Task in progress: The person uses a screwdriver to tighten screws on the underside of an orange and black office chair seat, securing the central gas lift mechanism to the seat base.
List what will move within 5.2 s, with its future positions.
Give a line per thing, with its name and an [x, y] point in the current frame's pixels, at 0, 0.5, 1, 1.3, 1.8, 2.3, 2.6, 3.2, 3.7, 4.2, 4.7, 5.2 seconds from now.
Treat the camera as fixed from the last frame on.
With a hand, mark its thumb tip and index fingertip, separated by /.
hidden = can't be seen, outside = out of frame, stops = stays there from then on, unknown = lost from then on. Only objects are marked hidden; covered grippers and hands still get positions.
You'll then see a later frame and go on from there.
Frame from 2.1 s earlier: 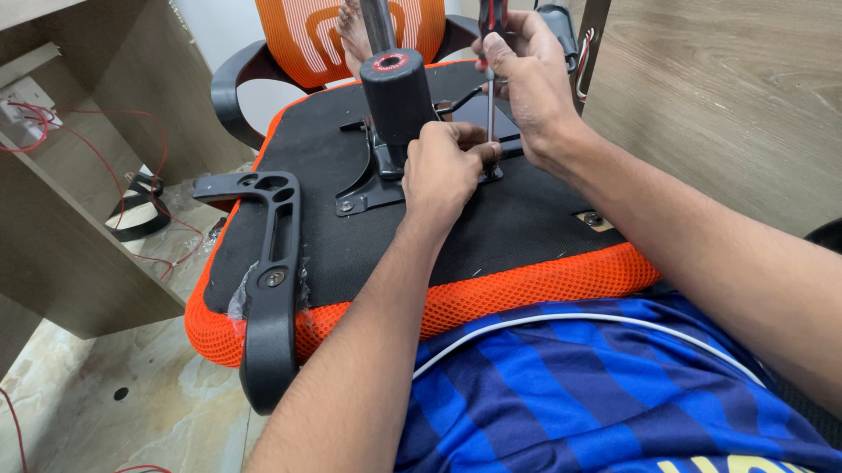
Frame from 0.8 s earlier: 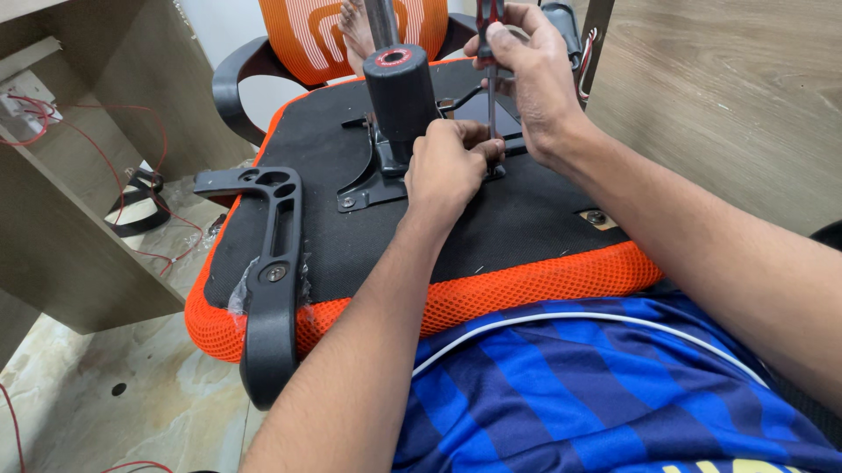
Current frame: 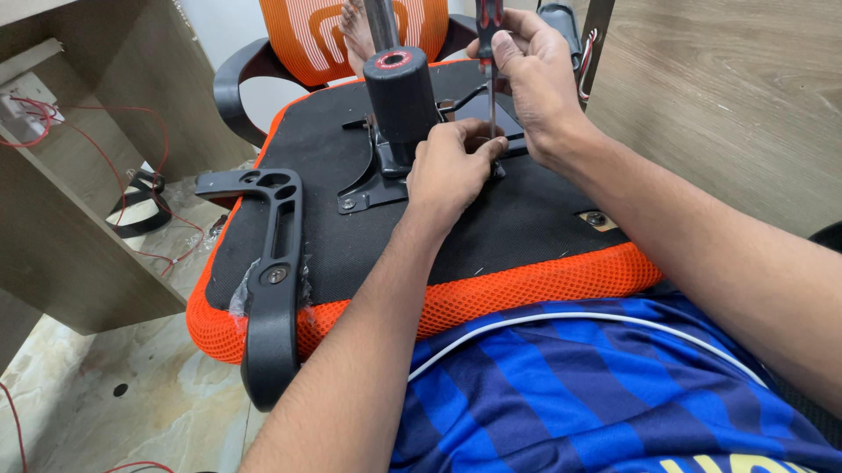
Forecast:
right hand: [496, 36]/[485, 16] [505, 33]/[496, 16] [496, 35]/[491, 19] [499, 33]/[496, 11] [501, 33]/[496, 10] [500, 30]/[494, 11] [490, 32]/[494, 8] [503, 24]/[498, 13] [500, 27]/[501, 12] [503, 25]/[502, 9] [506, 22]/[497, 8] [494, 30]/[492, 13]

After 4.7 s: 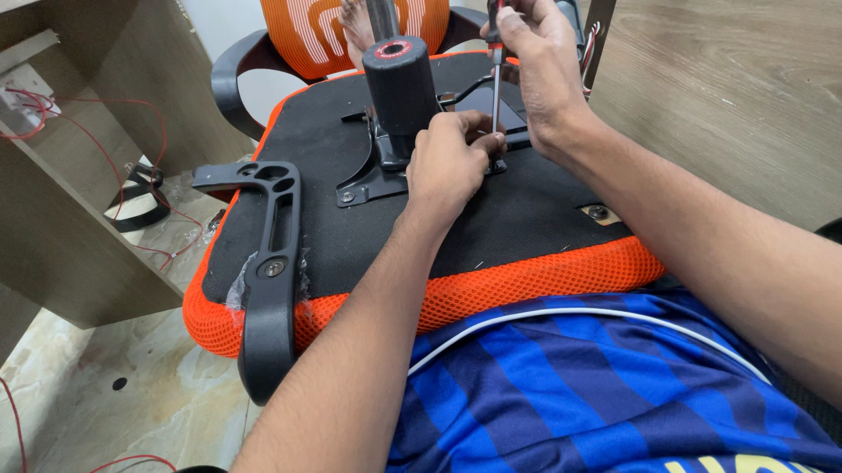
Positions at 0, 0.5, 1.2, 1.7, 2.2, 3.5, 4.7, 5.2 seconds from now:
right hand: [508, 19]/[498, 5] [495, 27]/[494, 9] [499, 17]/[485, 8] [503, 13]/[490, 9] [496, 18]/[489, 7] [487, 34]/[504, 3] [502, 27]/[499, 2] [496, 26]/outside

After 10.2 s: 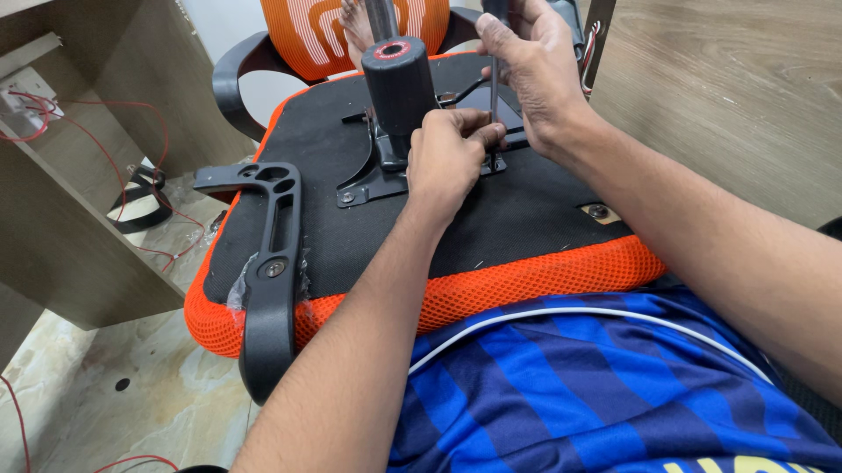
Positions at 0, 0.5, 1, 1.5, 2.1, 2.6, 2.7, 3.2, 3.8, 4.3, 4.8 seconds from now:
red and black screwdriver: [496, 38] [496, 39] [474, 42] [483, 40] [488, 38] [483, 38] [484, 38] [487, 36] stops
left hand: [497, 129]/[493, 129] [500, 128]/[495, 126] [501, 136]/[491, 135] [507, 146]/[498, 130] [513, 142]/[492, 139] [507, 141]/[494, 141] [509, 139]/[501, 130] [503, 134]/[504, 134] stops
right hand: [488, 24]/[485, 7] [485, 25]/[484, 14] [482, 29]/[466, 17] [489, 24]/[474, 9] [486, 19]/[479, 12] [489, 18]/[483, 11] [493, 13]/[480, 9] [493, 11]/[479, 5] [490, 17]/[484, 6] [484, 18]/[481, 13] [480, 23]/[479, 15]

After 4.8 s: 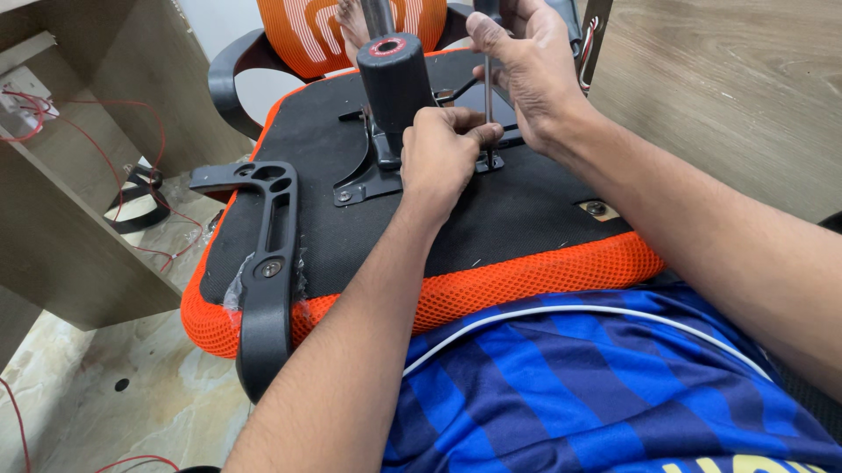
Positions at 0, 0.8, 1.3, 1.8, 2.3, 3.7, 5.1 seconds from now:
red and black screwdriver: [487, 33] [481, 33] [493, 29] [534, 31] [450, 71] [455, 92] [436, 100]
left hand: [495, 132]/[485, 126] [499, 130]/[492, 129] [503, 149]/[505, 134] [481, 109]/[489, 109] [493, 95]/[485, 93] [467, 82]/[474, 96] [449, 77]/[438, 89]
right hand: [473, 19]/[472, 12] [482, 18]/[480, 4] [505, 2]/[481, 6] outside/[539, 9] [451, 97]/[442, 64] [458, 129]/[451, 125] [442, 114]/[432, 107]

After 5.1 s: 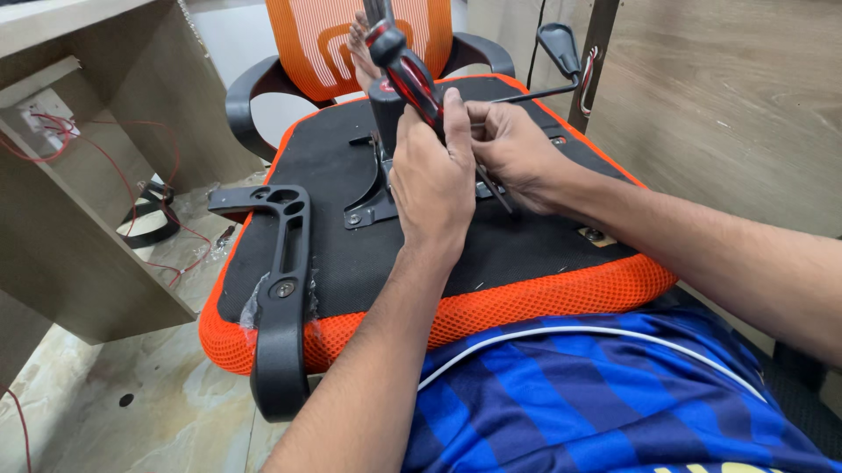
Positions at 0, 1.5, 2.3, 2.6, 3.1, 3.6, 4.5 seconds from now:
red and black screwdriver: [438, 118] [455, 102] [417, 80] [330, 101] [341, 98] stops
left hand: [451, 97]/[440, 107] [261, 230]/[280, 244] [246, 230]/[255, 254] [253, 195]/[244, 185] [325, 195]/[331, 186] [328, 196]/[341, 184] [342, 197]/[346, 184]
right hand: [443, 131]/[433, 124] [405, 117]/[419, 88] [397, 74]/[388, 78] [320, 104]/[305, 91] [332, 101]/[317, 80] [330, 106]/[315, 84] [334, 107]/[333, 64]

